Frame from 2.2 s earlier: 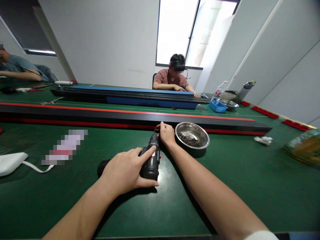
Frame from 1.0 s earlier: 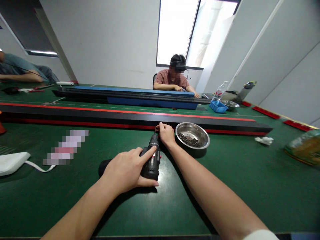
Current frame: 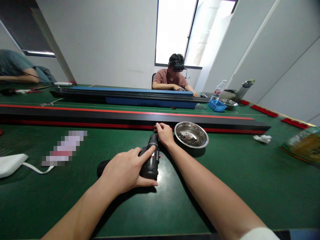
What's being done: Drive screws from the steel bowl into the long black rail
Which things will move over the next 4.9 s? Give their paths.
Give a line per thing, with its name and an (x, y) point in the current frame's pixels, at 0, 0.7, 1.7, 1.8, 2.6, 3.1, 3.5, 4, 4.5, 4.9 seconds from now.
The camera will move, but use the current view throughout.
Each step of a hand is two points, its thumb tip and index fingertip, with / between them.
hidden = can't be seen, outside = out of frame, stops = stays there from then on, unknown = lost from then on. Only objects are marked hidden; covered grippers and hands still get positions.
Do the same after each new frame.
small dark screw: hidden hidden hidden hidden hidden hidden (179, 121) (154, 127) stops
right hand: (157, 123)/(153, 129) (157, 124)/(153, 129) (175, 122)/(180, 130) (176, 125)/(181, 133) (189, 140)/(190, 139) (189, 139)/(189, 140) (181, 122)/(179, 123) (154, 126)/(152, 127) (157, 128)/(155, 128) (157, 131)/(153, 126)

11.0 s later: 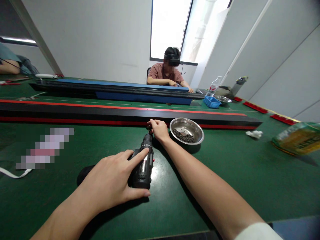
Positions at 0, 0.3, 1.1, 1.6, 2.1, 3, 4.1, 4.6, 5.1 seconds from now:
black cordless drill: (141, 167) (141, 167) (141, 166) (141, 166) (141, 166) (141, 166) (143, 162) stops
left hand: (145, 189)/(148, 150) (145, 189)/(148, 150) (145, 189)/(148, 150) (146, 188)/(148, 150) (145, 189)/(148, 150) (145, 190)/(148, 150) (148, 183)/(149, 147) (149, 181)/(149, 145) (156, 178)/(158, 157)
right hand: (150, 119)/(146, 124) (151, 120)/(147, 125) (150, 121)/(147, 125) (150, 122)/(147, 122) (150, 123)/(148, 121) (151, 124)/(148, 124) stops

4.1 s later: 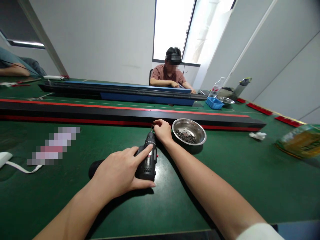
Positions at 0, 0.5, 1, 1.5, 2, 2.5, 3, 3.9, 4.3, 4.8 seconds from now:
black cordless drill: (146, 161) (146, 160) (147, 159) (148, 158) (146, 161) (147, 159) (147, 158) (147, 159) (145, 166) (144, 168)
small dark screw: hidden hidden hidden hidden hidden hidden hidden (183, 130) (158, 126) (153, 127)
left hand: (151, 182)/(152, 146) (152, 179)/(151, 145) (159, 176)/(161, 156) (156, 187)/(149, 202) (157, 172)/(154, 155) (161, 175)/(149, 144) (160, 174)/(149, 144) (158, 174)/(149, 144) (154, 183)/(147, 150) (154, 185)/(148, 152)
right hand: (156, 126)/(152, 123) (156, 126)/(151, 123) (155, 126)/(151, 125) (156, 128)/(153, 129) (157, 120)/(153, 120) (187, 128)/(183, 130) (181, 137)/(182, 135) (185, 129)/(182, 130) (161, 127)/(158, 125) (152, 122)/(151, 125)

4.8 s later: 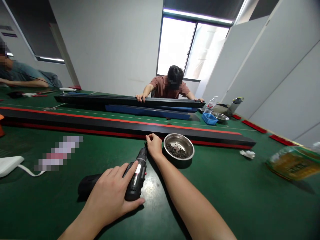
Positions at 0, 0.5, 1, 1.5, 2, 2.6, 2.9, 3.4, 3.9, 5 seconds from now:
black cordless drill: (134, 179) (134, 179) (134, 179) (134, 179) (136, 174) (137, 171) (137, 171) (135, 172) stops
left hand: (139, 196)/(138, 163) (139, 197)/(138, 163) (139, 197)/(138, 163) (138, 196)/(138, 163) (140, 193)/(139, 161) (142, 186)/(140, 157) stops
right hand: (146, 136)/(145, 138) (146, 137)/(145, 139) (148, 137)/(145, 139) (151, 132)/(145, 137) (152, 134)/(147, 136) (152, 134)/(146, 137) (151, 135)/(146, 137) (154, 124)/(155, 133) (170, 144)/(174, 145) (172, 146)/(174, 145)

